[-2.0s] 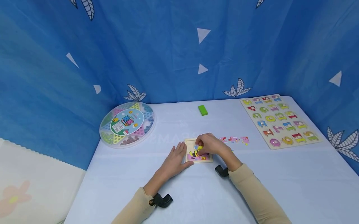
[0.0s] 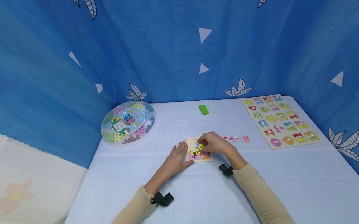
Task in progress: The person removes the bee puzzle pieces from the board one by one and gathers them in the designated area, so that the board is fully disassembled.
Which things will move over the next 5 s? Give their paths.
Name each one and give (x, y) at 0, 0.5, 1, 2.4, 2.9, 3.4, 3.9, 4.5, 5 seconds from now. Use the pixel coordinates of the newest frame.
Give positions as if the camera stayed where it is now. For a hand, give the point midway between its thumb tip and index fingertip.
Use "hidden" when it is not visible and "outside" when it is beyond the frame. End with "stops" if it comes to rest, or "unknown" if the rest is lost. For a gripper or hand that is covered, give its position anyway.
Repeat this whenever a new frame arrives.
bee body puzzle piece with blue wing: (200, 147) (205, 147) (223, 145) (238, 149) hidden hidden hidden hidden hidden
right hand: (199, 149) (206, 148) (223, 147) (239, 150) (230, 148) (210, 148) (204, 150) stops

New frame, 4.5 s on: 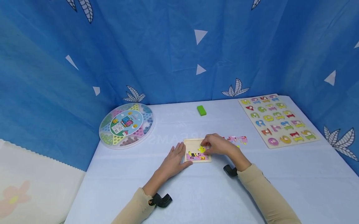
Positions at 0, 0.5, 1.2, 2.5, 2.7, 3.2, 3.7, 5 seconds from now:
yellow bee face puzzle piece: (203, 149) (202, 150) (203, 150) (203, 149) (204, 149) (211, 148) (227, 147) (246, 148)
right hand: (202, 152) (202, 152) (203, 152) (203, 151) (204, 152) (211, 150) (229, 149) (247, 149)

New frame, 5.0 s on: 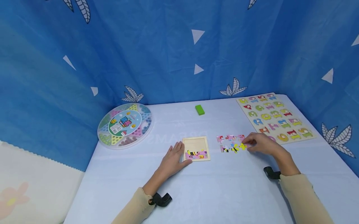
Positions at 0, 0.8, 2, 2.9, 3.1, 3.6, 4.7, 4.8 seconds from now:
right hand: (245, 148) (220, 147) (188, 156) stops

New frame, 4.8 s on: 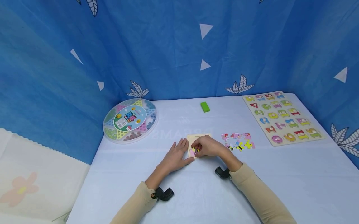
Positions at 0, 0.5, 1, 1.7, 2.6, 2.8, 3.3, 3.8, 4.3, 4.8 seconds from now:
pink corner puzzle piece with bee tail: (195, 151) (194, 152) (194, 151) (196, 152) (222, 155) (227, 157) (231, 159) (233, 158) (233, 157) hidden
right hand: (193, 154) (193, 155) (193, 154) (195, 155) (223, 158) (227, 160) (231, 161) (232, 160) (228, 158) (215, 156)

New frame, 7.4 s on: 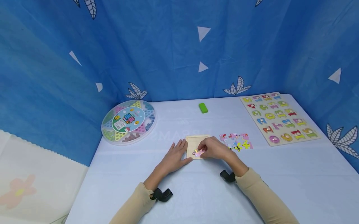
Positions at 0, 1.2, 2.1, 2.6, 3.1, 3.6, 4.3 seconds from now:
pink edge puzzle piece with bee stripes: (199, 153) (199, 153) (223, 154) (237, 155) (242, 158) stops
right hand: (200, 156) (201, 155) (225, 156) (239, 157) (244, 161) stops

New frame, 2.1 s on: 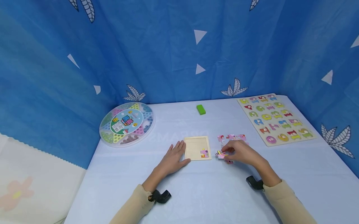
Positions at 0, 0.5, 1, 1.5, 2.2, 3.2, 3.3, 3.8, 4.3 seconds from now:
pink edge puzzle piece with bee stripes: (221, 155) (235, 155) (240, 158) (240, 159) (240, 158) hidden hidden hidden hidden
right hand: (223, 157) (236, 157) (241, 161) (242, 162) (241, 161) (210, 156) (207, 156) (203, 155) (203, 156)

